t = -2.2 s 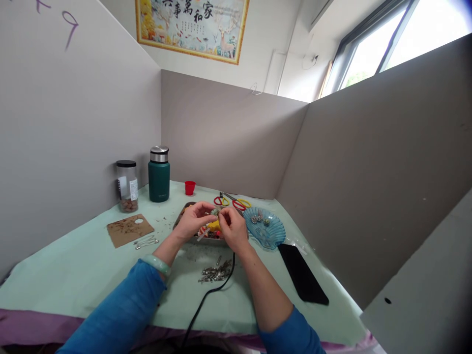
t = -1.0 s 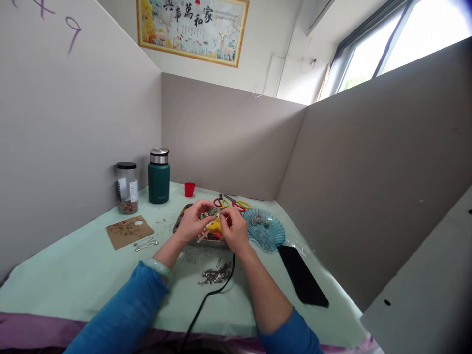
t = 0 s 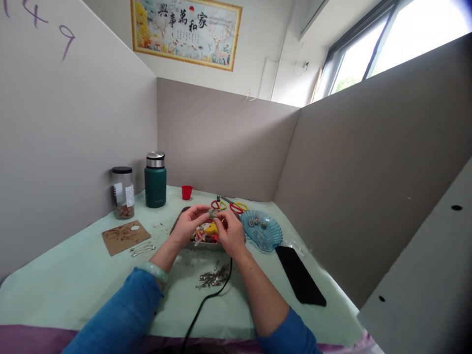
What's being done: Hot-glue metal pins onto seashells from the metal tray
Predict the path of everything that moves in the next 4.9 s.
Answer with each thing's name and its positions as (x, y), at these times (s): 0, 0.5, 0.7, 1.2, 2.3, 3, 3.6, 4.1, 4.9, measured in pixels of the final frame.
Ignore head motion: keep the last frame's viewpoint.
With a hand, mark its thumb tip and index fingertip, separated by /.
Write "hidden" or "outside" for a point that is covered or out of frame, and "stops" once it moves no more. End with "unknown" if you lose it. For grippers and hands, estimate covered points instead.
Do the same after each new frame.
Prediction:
left hand: (209, 215)/(210, 209) (212, 217)/(211, 212) (213, 218)/(212, 214) (215, 225)/(214, 216) (216, 228)/(216, 216) (212, 221)/(209, 212) (208, 213)/(209, 210) (210, 217)/(210, 216) (209, 217)/(209, 216)

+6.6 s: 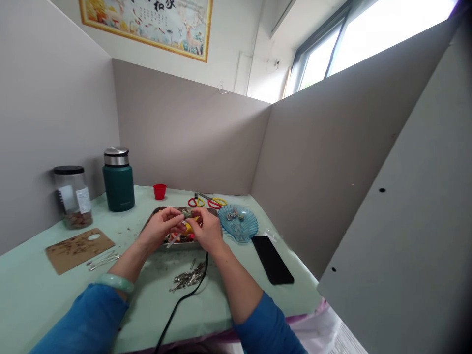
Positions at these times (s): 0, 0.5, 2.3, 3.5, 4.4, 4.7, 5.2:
left hand: (185, 217)/(180, 217) (184, 216)/(183, 217) (180, 211)/(180, 215) (162, 214)/(163, 216) (165, 221)/(167, 220) (163, 221)/(167, 221) (159, 230)/(170, 220)

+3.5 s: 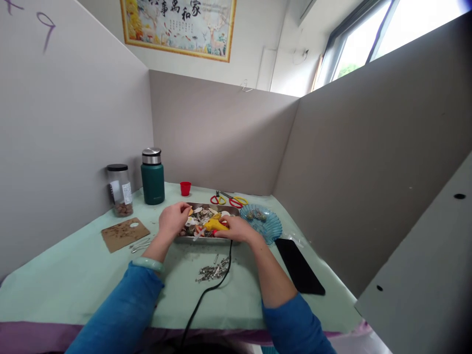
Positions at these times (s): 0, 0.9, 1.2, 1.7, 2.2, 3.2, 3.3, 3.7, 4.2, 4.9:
yellow hot glue gun: (216, 225) (219, 224) (218, 225) (218, 224) (220, 222) (215, 205) (217, 205) (211, 207) stops
left hand: (189, 209)/(189, 210) (191, 215)/(193, 215) (189, 216)/(193, 215) (186, 223)/(196, 215) (193, 222)/(191, 221) (191, 206)/(192, 203) (191, 205)/(190, 204) (190, 204)/(191, 203) (189, 203)/(190, 201) (187, 202)/(189, 198)
right hand: (215, 233)/(220, 223) (220, 227)/(224, 224) (221, 233)/(222, 222) (221, 233)/(223, 223) (223, 228)/(223, 218) (215, 215)/(214, 212) (215, 214)/(215, 212) (213, 218)/(213, 215) stops

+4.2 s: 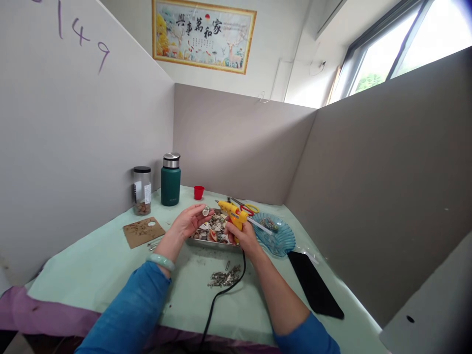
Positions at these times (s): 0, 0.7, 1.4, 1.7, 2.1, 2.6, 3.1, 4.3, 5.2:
yellow hot glue gun: (235, 212) (236, 212) (240, 210) (252, 207) (245, 209) (233, 217) stops
small gray-green and white seashell: (206, 211) (204, 206) (202, 204) (200, 203) (203, 205) (205, 205) (206, 203) (208, 205) (208, 206)
left hand: (205, 207)/(206, 205) (203, 205)/(205, 202) (202, 205)/(201, 200) (200, 205)/(198, 199) (202, 203)/(202, 201) (206, 207)/(206, 202) stops
right hand: (227, 223)/(226, 222) (229, 224)/(227, 221) (234, 220)/(232, 218) (246, 213)/(244, 211) (237, 217)/(236, 215) (225, 226)/(225, 226) stops

